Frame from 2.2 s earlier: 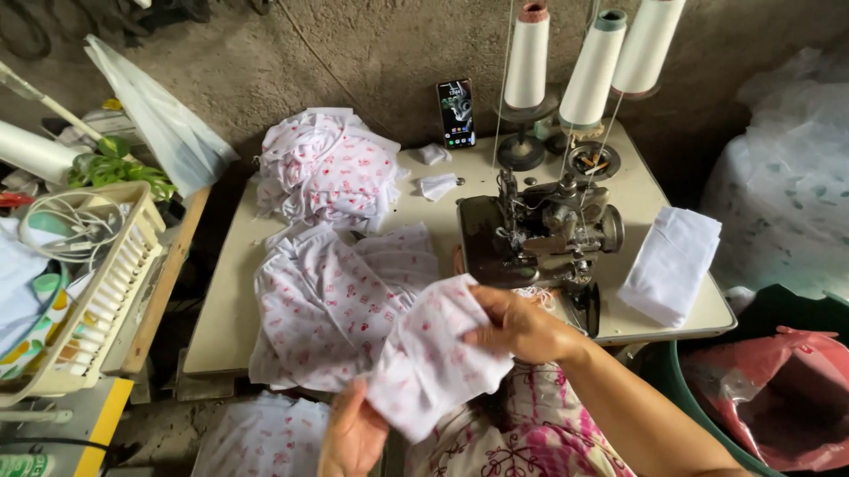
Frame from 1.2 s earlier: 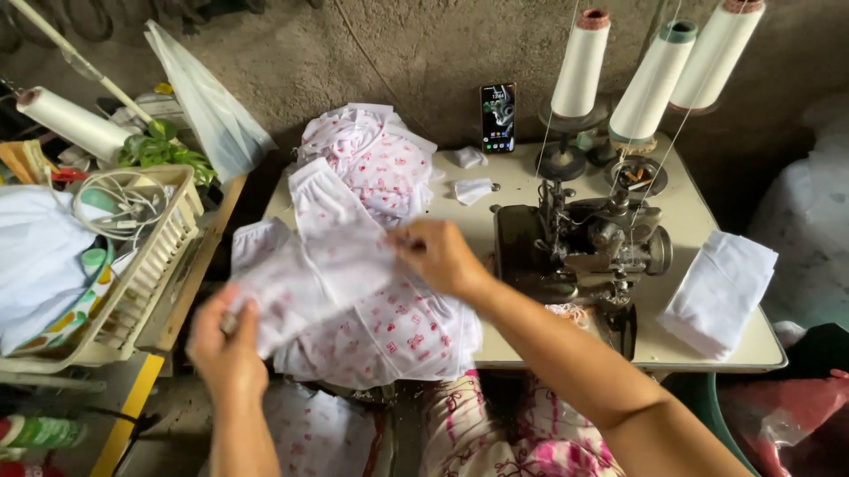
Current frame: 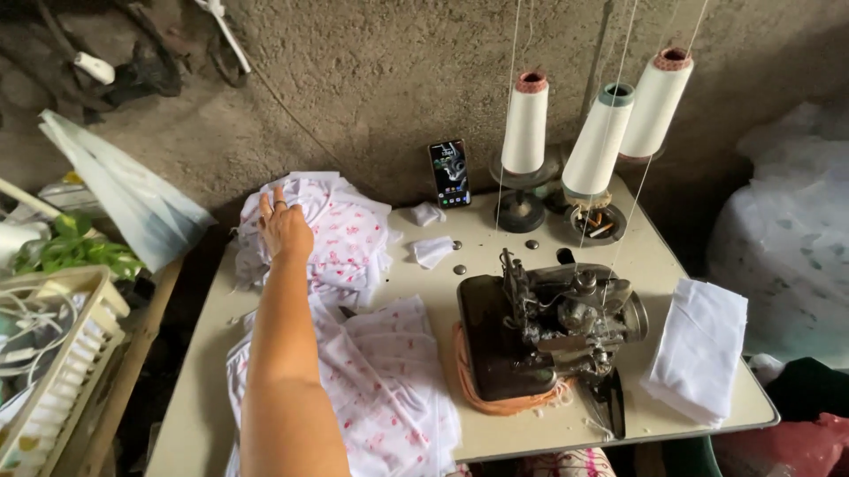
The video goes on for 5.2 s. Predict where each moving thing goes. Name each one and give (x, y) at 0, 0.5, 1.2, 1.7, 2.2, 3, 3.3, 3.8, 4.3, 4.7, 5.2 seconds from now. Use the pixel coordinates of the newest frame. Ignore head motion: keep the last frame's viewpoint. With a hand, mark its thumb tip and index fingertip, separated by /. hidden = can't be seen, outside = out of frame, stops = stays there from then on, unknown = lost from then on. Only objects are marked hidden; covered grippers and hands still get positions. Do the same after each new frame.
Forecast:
white baby shorts with pink print: (308, 212) (264, 197) outside outside outside outside outside outside outside outside outside
left hand: (299, 224)/(298, 213) (231, 164)/(230, 159) outside/(481, 433) outside outside outside outside outside outside outside outside

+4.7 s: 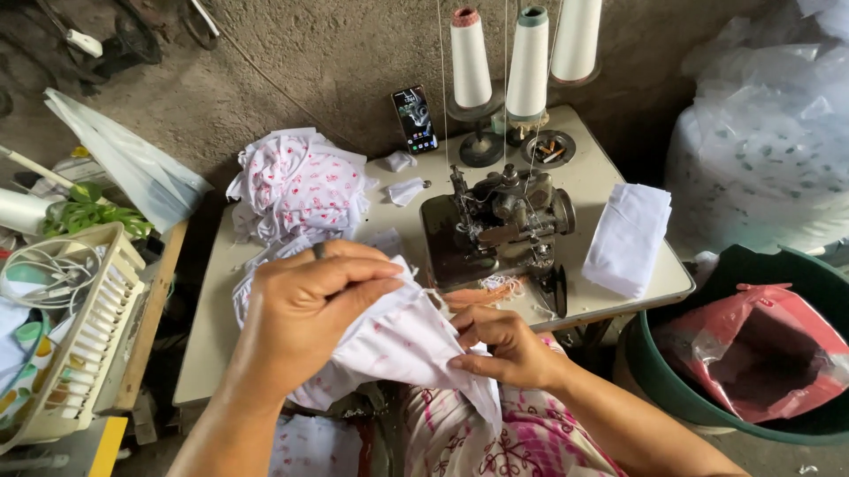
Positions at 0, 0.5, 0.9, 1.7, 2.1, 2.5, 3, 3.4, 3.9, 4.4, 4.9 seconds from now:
white baby shorts with pink print: (398, 342) (381, 350) (372, 349) (412, 340) (408, 323) (474, 332) (491, 349) (497, 349) (485, 342) (481, 329) (473, 312)
left hand: (399, 290)/(400, 275) (381, 297)/(379, 288) (376, 303)/(373, 296) (346, 297)/(342, 284) (383, 266)/(383, 262) (476, 255)/(470, 256) (479, 281)/(481, 254) (478, 279)/(483, 251) (490, 273)/(485, 258) (491, 283)/(485, 257) (489, 283)/(485, 261)
right hand: (455, 364)/(454, 354) (432, 359)/(428, 347) (418, 369)/(413, 356) (480, 346)/(477, 341) (487, 347)/(494, 343) (495, 382)/(505, 390) (523, 388)/(521, 382) (536, 377)/(529, 366) (513, 378)/(513, 373) (507, 355)/(504, 361) (502, 329)/(501, 339)

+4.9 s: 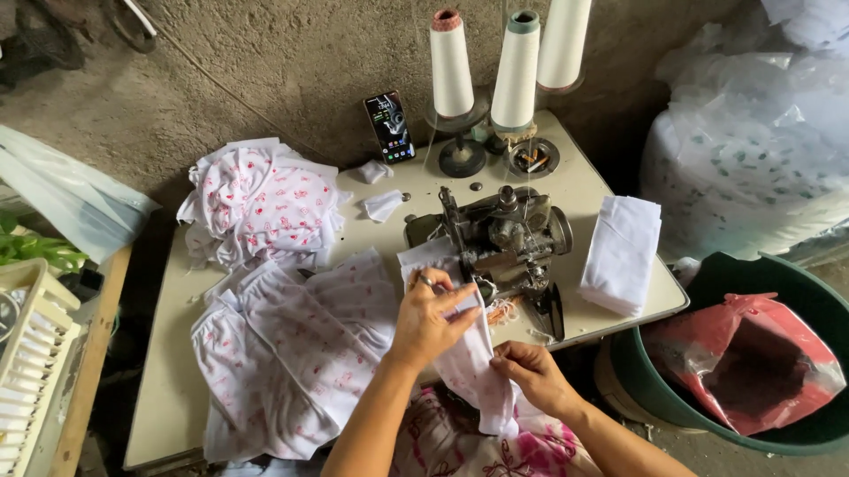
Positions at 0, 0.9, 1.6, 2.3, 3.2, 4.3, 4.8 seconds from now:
white baby shorts with pink print: (464, 344) (457, 318) (448, 319) (450, 320) (458, 335) (453, 327) (452, 311)
left hand: (480, 314)/(475, 289) (478, 303)/(438, 256) (380, 357)/(368, 329) (499, 413)/(503, 419) (535, 442)/(531, 438) (412, 311)/(397, 318) (478, 312)/(470, 295)
right hand: (494, 359)/(494, 370) (491, 336)/(497, 353) (543, 386)/(548, 378) (540, 356)/(521, 363) (538, 426)/(541, 416) (524, 411)/(526, 409) (538, 419)/(533, 418)

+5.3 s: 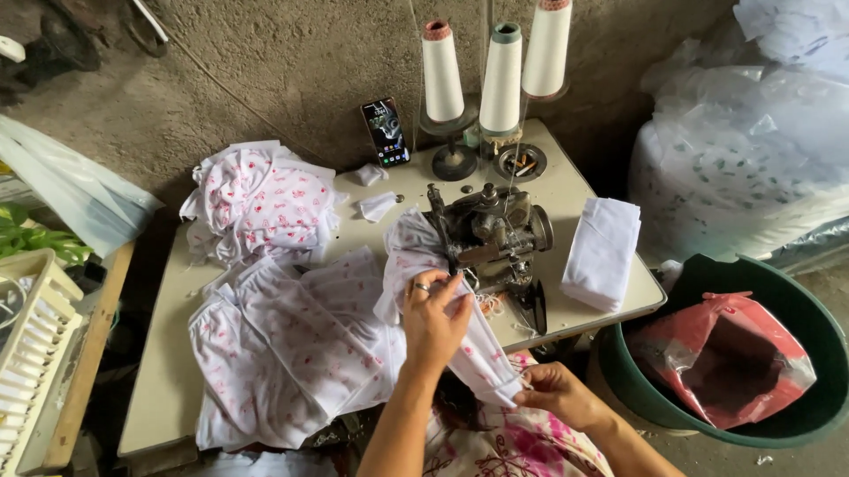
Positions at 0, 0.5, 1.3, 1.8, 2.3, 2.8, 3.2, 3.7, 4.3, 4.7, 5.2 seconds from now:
white baby shorts with pink print: (438, 305) (430, 284) (413, 265) (422, 270) (412, 263) (423, 317) (431, 327) (425, 322) (487, 322) (488, 316) (500, 321)
left hand: (472, 297)/(460, 277) (467, 303)/(462, 287) (444, 274)/(438, 264) (406, 238)/(415, 230) (382, 234)/(379, 236) (385, 320)/(378, 337) (397, 341)/(394, 357) (416, 320)/(403, 318) (484, 339)/(472, 311) (480, 321)/(474, 328) (487, 285)/(503, 306)
right hand: (514, 402)/(512, 401) (473, 378)/(475, 381) (464, 326)/(468, 298) (461, 304)/(455, 289) (454, 300)/(454, 283) (459, 300)/(480, 321) (456, 305)/(455, 311) (450, 314)/(455, 322) (499, 288)/(493, 290) (502, 286)/(503, 293) (523, 318)/(520, 319)

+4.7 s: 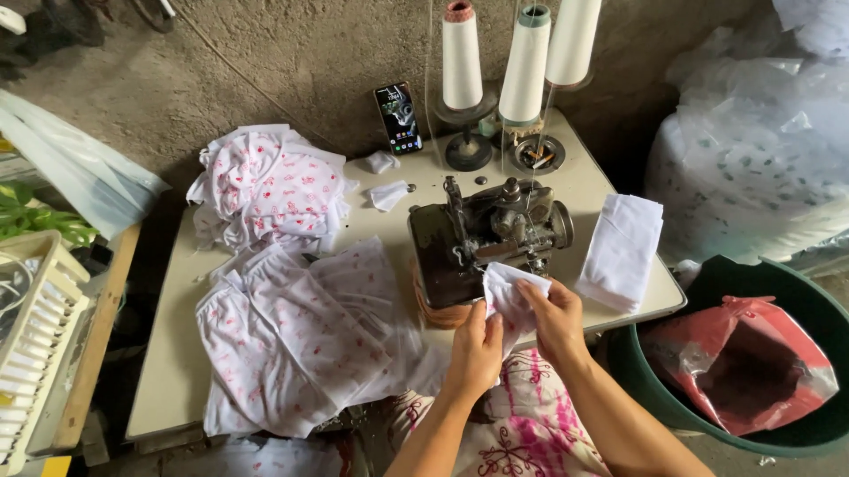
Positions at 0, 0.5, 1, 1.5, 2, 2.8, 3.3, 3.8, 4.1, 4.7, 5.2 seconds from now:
white baby shorts with pink print: (507, 311) (520, 317) (511, 368) (500, 384) (508, 384) (503, 380) (502, 380) (483, 385) (494, 382) (498, 385) (448, 398)
black thread snips: (561, 299) (561, 299) (561, 299) (563, 299) (565, 336) (559, 338) (536, 346) (578, 301) (578, 296) (575, 303) (575, 303)
left hand: (499, 316)/(492, 323) (507, 279)/(523, 302) (514, 340)/(518, 338) (508, 348)/(510, 340) (511, 346)/(520, 335) (507, 346)/(504, 335) (507, 345)/(510, 327) (469, 339)/(477, 343) (472, 344)/(483, 349) (491, 365)/(481, 377) (419, 368)/(409, 396)
right hand: (522, 281)/(522, 288) (543, 315)/(540, 316) (586, 315)/(587, 310) (552, 311)/(571, 297) (557, 349)/(550, 352) (539, 350)/(549, 367) (512, 352)/(521, 362) (583, 309)/(583, 309) (564, 314)/(566, 293) (505, 326)/(501, 331) (536, 311)/(522, 296)

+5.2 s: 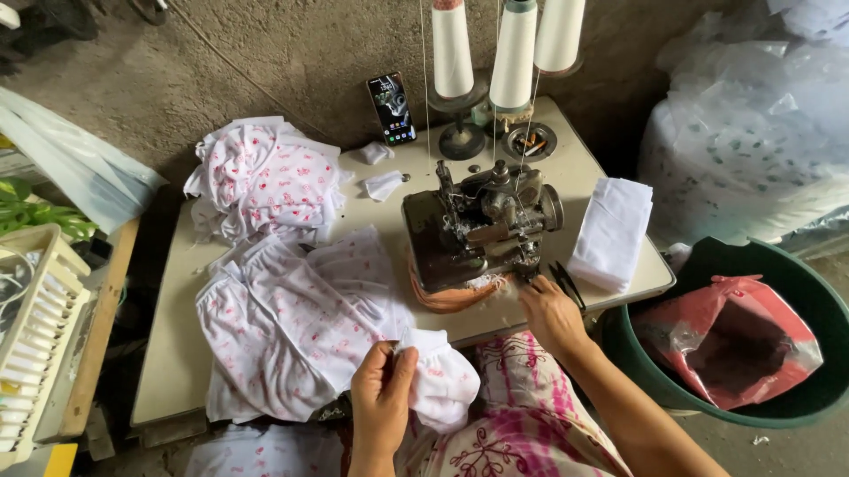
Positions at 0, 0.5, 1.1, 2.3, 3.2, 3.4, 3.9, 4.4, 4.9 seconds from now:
white baby shorts with pink print: (439, 380) (433, 380) (439, 381) (447, 383) (450, 334) (465, 354) (361, 336) (439, 371) (386, 386)
bunch of white fabric trimmings: (487, 282) (484, 281) (499, 306) (496, 286) hidden hidden hidden hidden hidden
left hand: (411, 352)/(400, 380) (403, 352)/(395, 383) (413, 351)/(408, 378) (422, 354)/(418, 379) (391, 325)/(395, 300) (410, 323)/(418, 313) (201, 314)/(209, 287) (408, 407)/(374, 369) (327, 378)/(350, 375)
right hand: (528, 298)/(515, 283) (493, 287)/(489, 277) (493, 310)/(498, 298) (502, 286)/(498, 281) (658, 321)/(652, 273) (554, 372)/(524, 278) (493, 370)/(506, 376) (403, 327)/(400, 321) (421, 362)/(394, 325)

